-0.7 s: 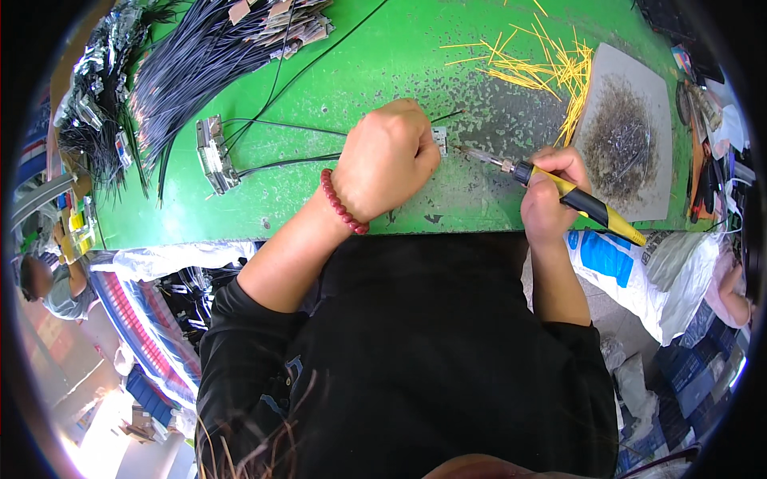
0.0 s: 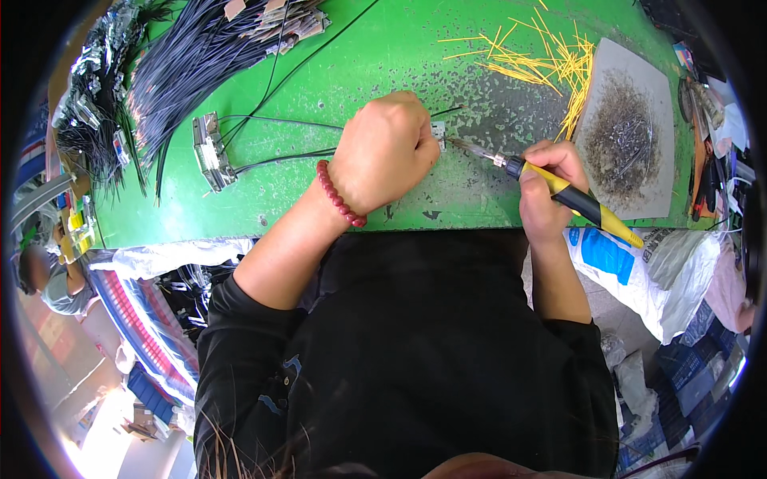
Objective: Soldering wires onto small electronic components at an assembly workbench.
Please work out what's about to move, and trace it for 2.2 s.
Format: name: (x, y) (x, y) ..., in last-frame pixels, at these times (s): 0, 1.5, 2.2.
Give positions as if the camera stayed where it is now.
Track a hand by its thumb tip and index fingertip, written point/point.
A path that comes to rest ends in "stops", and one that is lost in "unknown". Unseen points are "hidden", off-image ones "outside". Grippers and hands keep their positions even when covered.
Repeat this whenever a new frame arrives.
yellow and black soldering iron: (558, 188) (568, 190) (510, 131)
right hand: (522, 169)/(534, 162) (548, 173)/(561, 158) (483, 120)/(479, 89)

